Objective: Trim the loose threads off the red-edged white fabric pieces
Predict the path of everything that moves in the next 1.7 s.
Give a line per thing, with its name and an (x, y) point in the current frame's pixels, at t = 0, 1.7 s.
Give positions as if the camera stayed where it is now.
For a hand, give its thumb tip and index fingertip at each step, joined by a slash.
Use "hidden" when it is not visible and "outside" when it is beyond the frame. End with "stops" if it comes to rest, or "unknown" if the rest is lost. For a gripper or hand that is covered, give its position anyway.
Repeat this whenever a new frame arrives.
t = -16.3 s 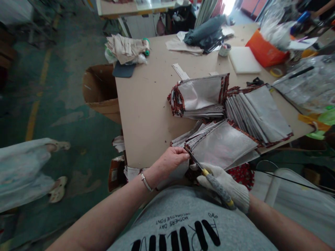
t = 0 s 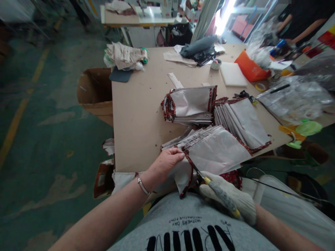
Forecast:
red-edged white fabric piece: (177, 176) (220, 147)
red-edged white fabric piece: (125, 181) (165, 186)
left hand: (187, 156)/(183, 160) (190, 164)/(186, 168)

